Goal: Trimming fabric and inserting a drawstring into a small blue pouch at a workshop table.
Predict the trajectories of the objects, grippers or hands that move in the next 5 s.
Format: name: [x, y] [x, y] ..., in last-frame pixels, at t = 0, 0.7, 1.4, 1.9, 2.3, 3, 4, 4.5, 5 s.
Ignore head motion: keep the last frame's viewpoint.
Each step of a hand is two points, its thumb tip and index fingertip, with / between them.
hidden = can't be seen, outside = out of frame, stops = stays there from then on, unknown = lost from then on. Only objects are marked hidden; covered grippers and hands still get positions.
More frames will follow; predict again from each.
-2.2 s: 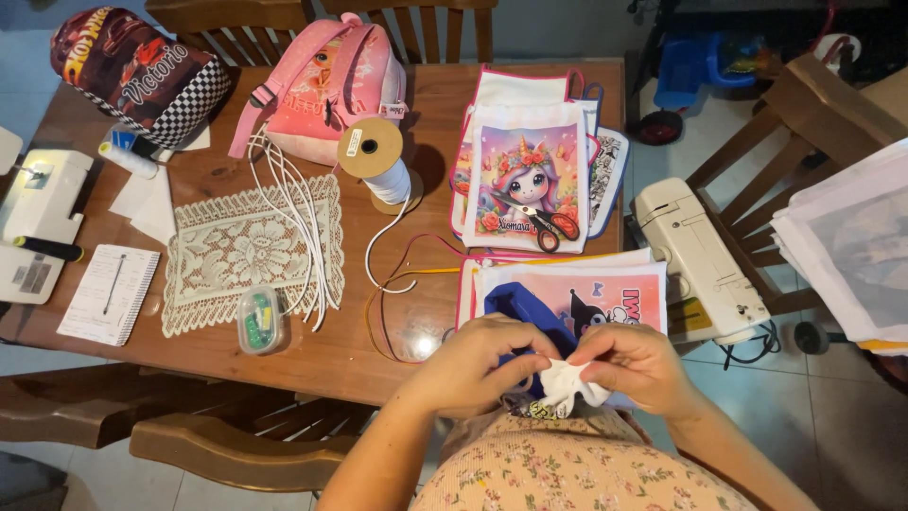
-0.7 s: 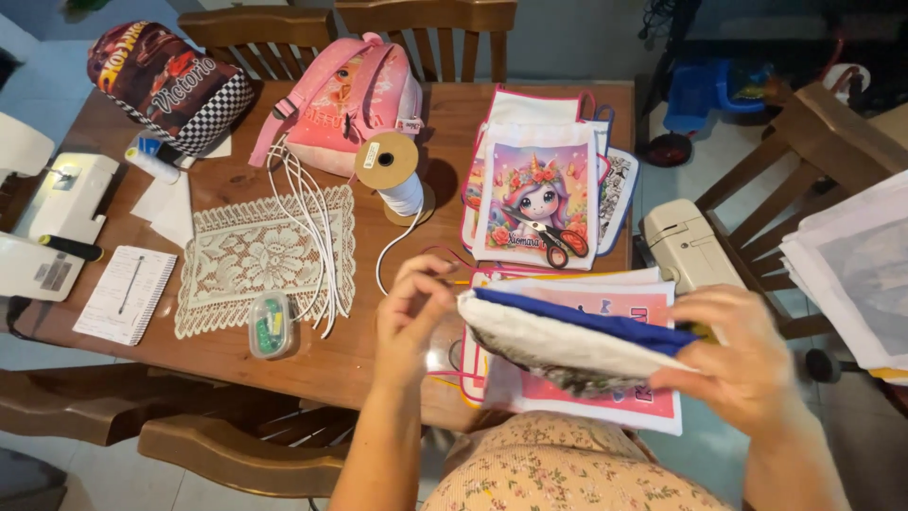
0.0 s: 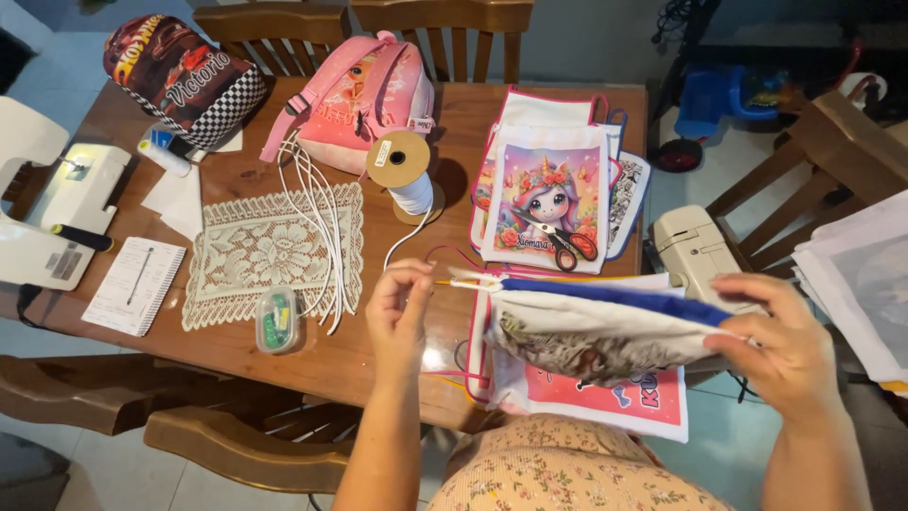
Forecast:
blue drawstring pouch with printed white side: [603, 329] [601, 278] [592, 305] [593, 297] [594, 298] [596, 298] [594, 287] [593, 280] [584, 303]
white drawstring cord: [475, 284] [466, 239] [523, 371] [535, 367] [534, 371] [539, 367] [553, 359] [572, 341] [606, 366]
left hand: [433, 279]/[438, 282] [426, 238]/[431, 240] [493, 358]/[493, 367] [531, 356]/[530, 367] [521, 353]/[523, 361] [500, 338]/[499, 337] [549, 342]/[556, 333] [572, 348]/[572, 344] [599, 374]/[602, 369]
right hand: [705, 344]/[705, 337] [707, 258]/[710, 257] [665, 389]/[664, 375] [536, 366]/[535, 363] [535, 361]/[533, 355] [534, 365]/[540, 358] [557, 358]/[553, 350] [572, 350]/[575, 338] [607, 367]/[610, 364]

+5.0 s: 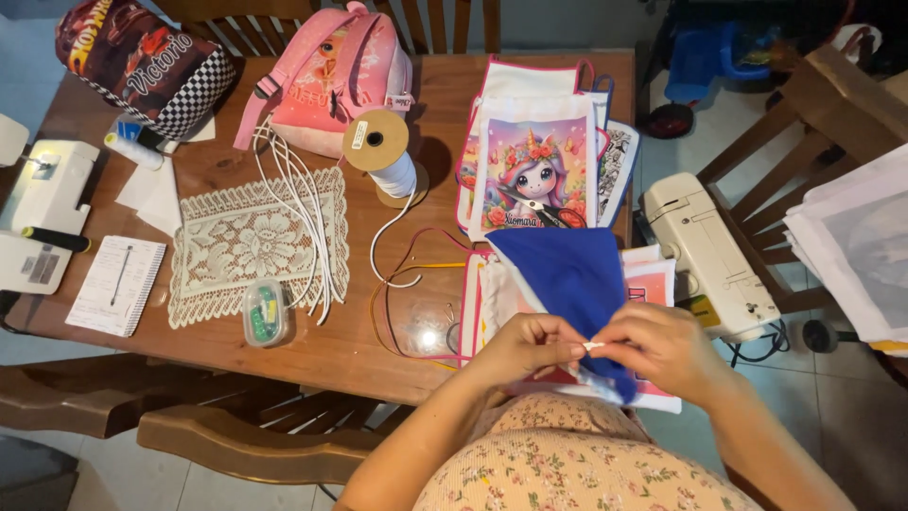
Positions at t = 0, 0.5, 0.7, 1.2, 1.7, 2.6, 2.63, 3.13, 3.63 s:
blue drawstring pouch with printed white side: [567, 284] [560, 287] [557, 289] [537, 309] [561, 376] [528, 346] [528, 346] [524, 350] [519, 353]
white drawstring cord: [592, 346] [580, 349] [580, 355] [616, 376] [567, 347] [550, 334] [550, 334] [564, 365] [542, 355]
left hand: [585, 354]/[588, 349] [588, 354]/[586, 352] [589, 362]/[588, 361] [574, 386]/[575, 383] [563, 340]/[565, 344] [542, 337]/[546, 328] [540, 337]/[546, 327] [560, 359]/[571, 355] [532, 363]/[545, 353]
right hand: [592, 348]/[595, 344] [611, 361]/[593, 334] [621, 372]/[604, 344] [681, 388]/[671, 366] [594, 365]/[577, 350] [561, 340]/[554, 330] [562, 339]/[554, 330] [571, 362]/[576, 354] [555, 345]/[559, 348]

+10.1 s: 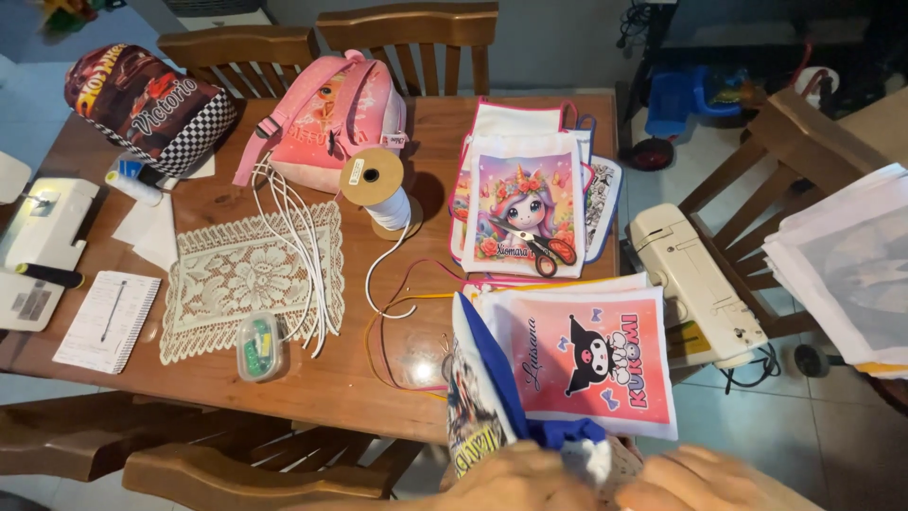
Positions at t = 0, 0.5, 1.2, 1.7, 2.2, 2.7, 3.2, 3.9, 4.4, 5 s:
blue drawstring pouch with printed white side: [497, 397] [519, 395] [519, 369] [598, 437] [618, 424] [663, 316] [600, 320] [603, 313] stops
small metal safety pin: hidden hidden hidden hidden hidden hidden hidden [520, 332] [523, 357] [541, 363]
right hand: outside [801, 509]/outside [602, 433]/[573, 415] [675, 493]/[715, 466] [771, 508]/[783, 475] [591, 364]/[613, 381] [515, 384]/[511, 374] [522, 342]/[522, 333] [531, 352]/[527, 354] [544, 368]/[541, 363]

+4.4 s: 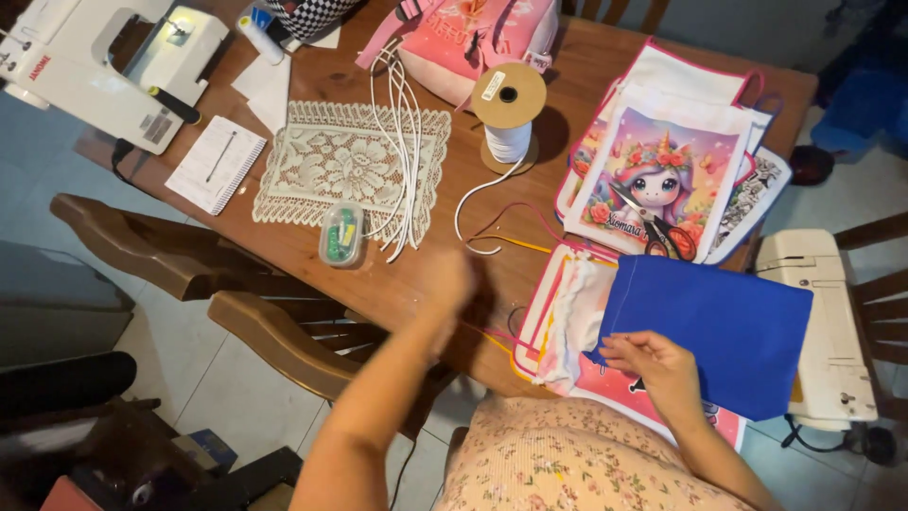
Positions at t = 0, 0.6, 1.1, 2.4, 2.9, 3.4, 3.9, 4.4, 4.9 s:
white drawstring cord: hidden [400, 199] [399, 198] [544, 283] [555, 288] stops
small metal safety pin: [607, 341] [621, 353] [638, 350] [687, 338] [674, 358] [673, 380] [687, 373] [691, 370] [698, 378]
left hand: [469, 261]/[461, 278] [388, 260]/[384, 256] [383, 163]/[390, 175] [661, 333]/[661, 328] [675, 356]/[679, 354] [676, 366]/[678, 365] [679, 377]/[676, 376] [680, 375]/[676, 374] [694, 391]/[703, 384]
right hand: [618, 340]/[611, 339] [623, 360]/[620, 352] [640, 357]/[636, 352] [695, 355]/[689, 340] [677, 373]/[674, 359] [676, 389]/[675, 386] [672, 392]/[685, 399] [669, 391]/[689, 398] [682, 398]/[710, 382]

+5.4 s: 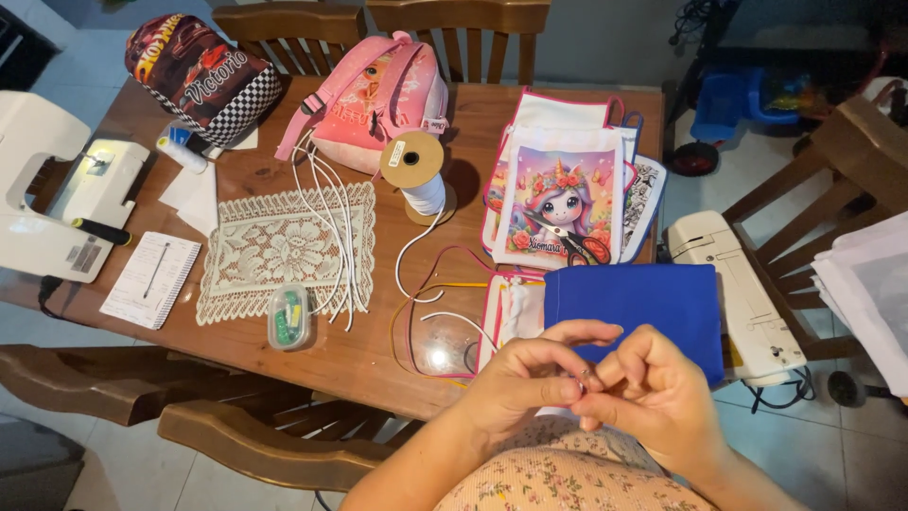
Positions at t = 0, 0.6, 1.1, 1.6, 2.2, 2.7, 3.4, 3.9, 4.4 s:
blue drawstring pouch with printed white side: [634, 317] [634, 317] [634, 317] [634, 317] [649, 324] [658, 372] [623, 335] [614, 342] [602, 341]
white drawstring cord: [463, 319] [464, 319] [466, 320] [602, 392] [656, 454] [640, 404] [619, 338] [606, 352] [611, 351]
left hand: [578, 393]/[586, 382] [577, 399]/[579, 390] [576, 397]/[580, 388] [565, 384]/[574, 388] [596, 328]/[599, 317] [594, 347]/[601, 327] [602, 342]/[604, 327] [598, 358]/[590, 326] [590, 355]/[586, 361]
right hand: [580, 403]/[635, 384] [577, 411]/[628, 387] [578, 407]/[625, 388] [829, 426]/[795, 454] [669, 366]/[655, 366] [720, 359]/[708, 372] [634, 349]/[638, 334] [611, 360]/[616, 351] [615, 353]/[622, 343]

